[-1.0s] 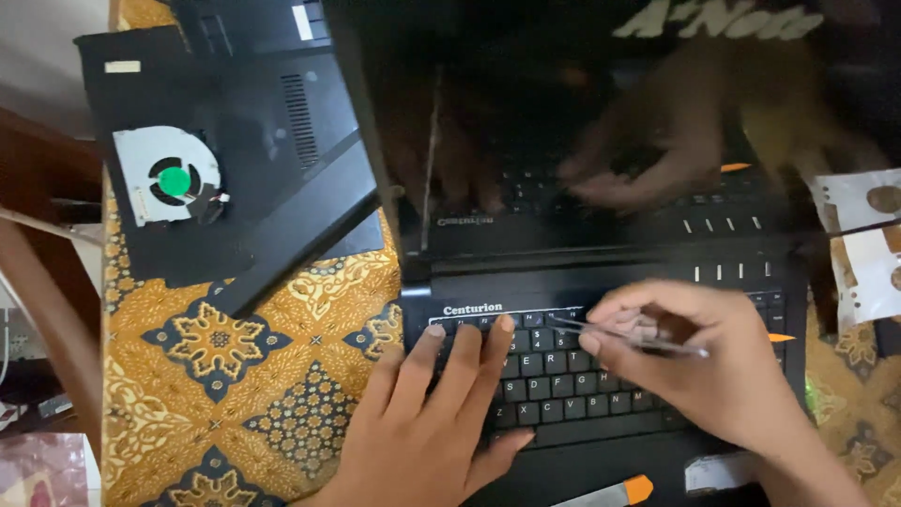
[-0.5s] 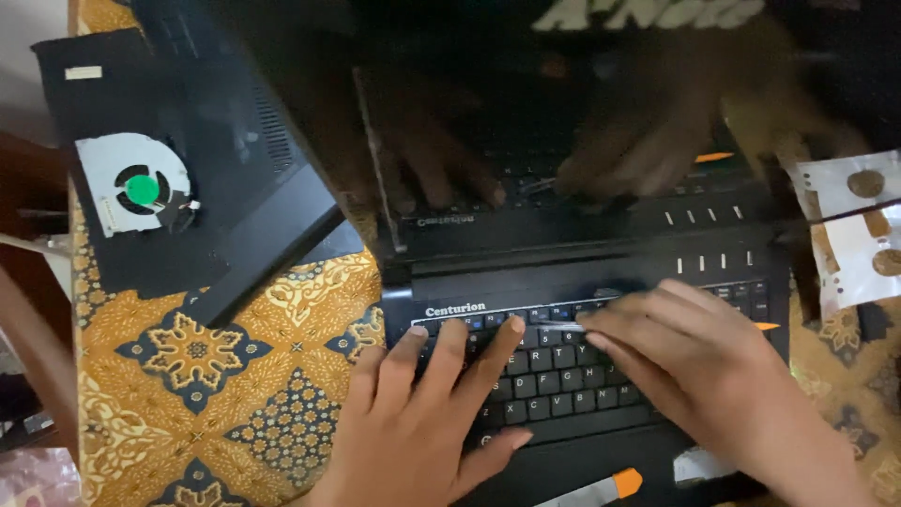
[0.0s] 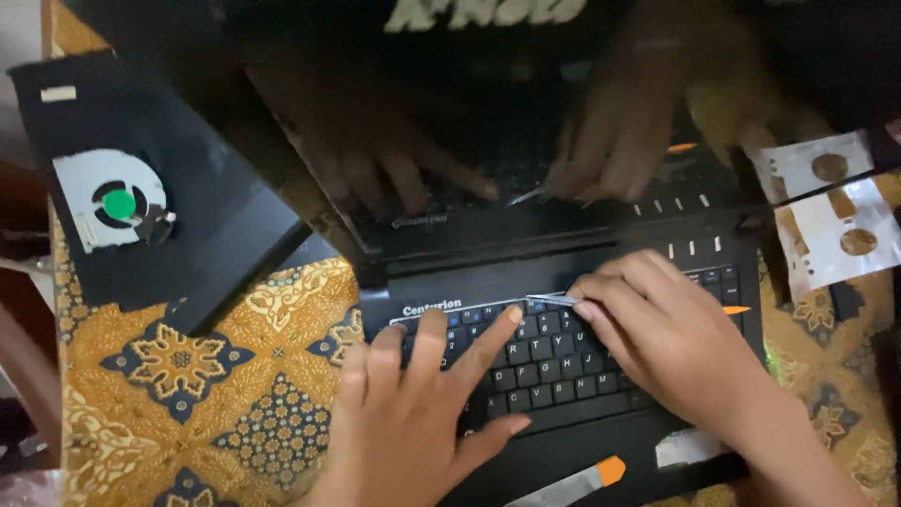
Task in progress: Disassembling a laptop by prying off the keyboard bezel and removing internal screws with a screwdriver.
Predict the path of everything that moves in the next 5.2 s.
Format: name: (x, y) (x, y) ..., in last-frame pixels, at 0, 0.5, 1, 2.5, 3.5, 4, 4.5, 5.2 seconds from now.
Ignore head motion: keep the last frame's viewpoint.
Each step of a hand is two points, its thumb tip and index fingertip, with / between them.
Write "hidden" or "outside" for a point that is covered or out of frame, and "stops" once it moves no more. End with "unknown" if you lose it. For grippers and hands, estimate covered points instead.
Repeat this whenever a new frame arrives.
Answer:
right hand: (581, 309)/(579, 288) (578, 305)/(567, 291) (579, 304)/(575, 295) (561, 307)/(580, 293) (566, 304)/(579, 293) (550, 304)/(585, 292) stops

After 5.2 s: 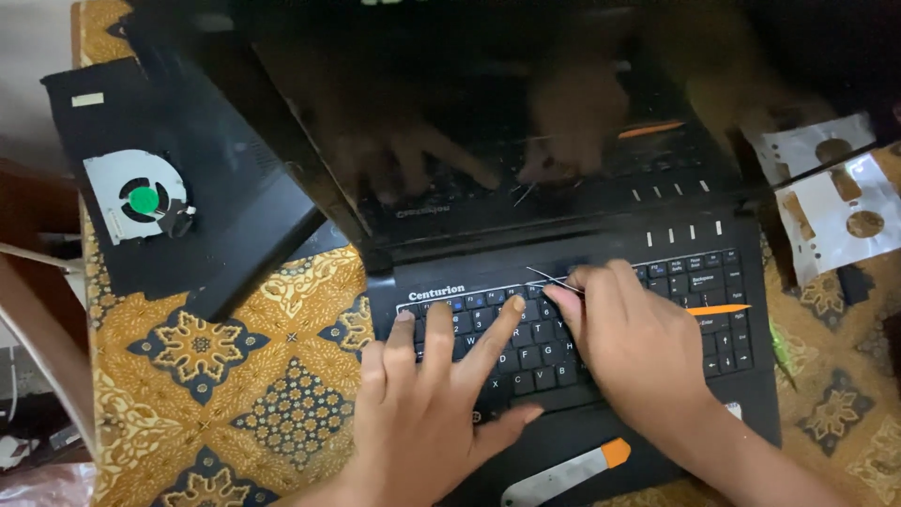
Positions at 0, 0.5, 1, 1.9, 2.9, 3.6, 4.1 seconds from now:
metal tweezers: (566, 284) (573, 283) (558, 283) (559, 283) (601, 281) (584, 287) (456, 306)
left hand: (543, 408)/(514, 305) (546, 409)/(515, 301) (544, 405)/(513, 306) (545, 406)/(515, 304) (548, 370)/(511, 280) (537, 367)/(513, 302) (468, 433)/(405, 331)
right hand: (548, 295)/(583, 285) (561, 296)/(587, 284) (554, 294)/(583, 288) (550, 294)/(589, 303) (594, 302)/(595, 264) (577, 313)/(571, 273) (455, 317)/(464, 299)

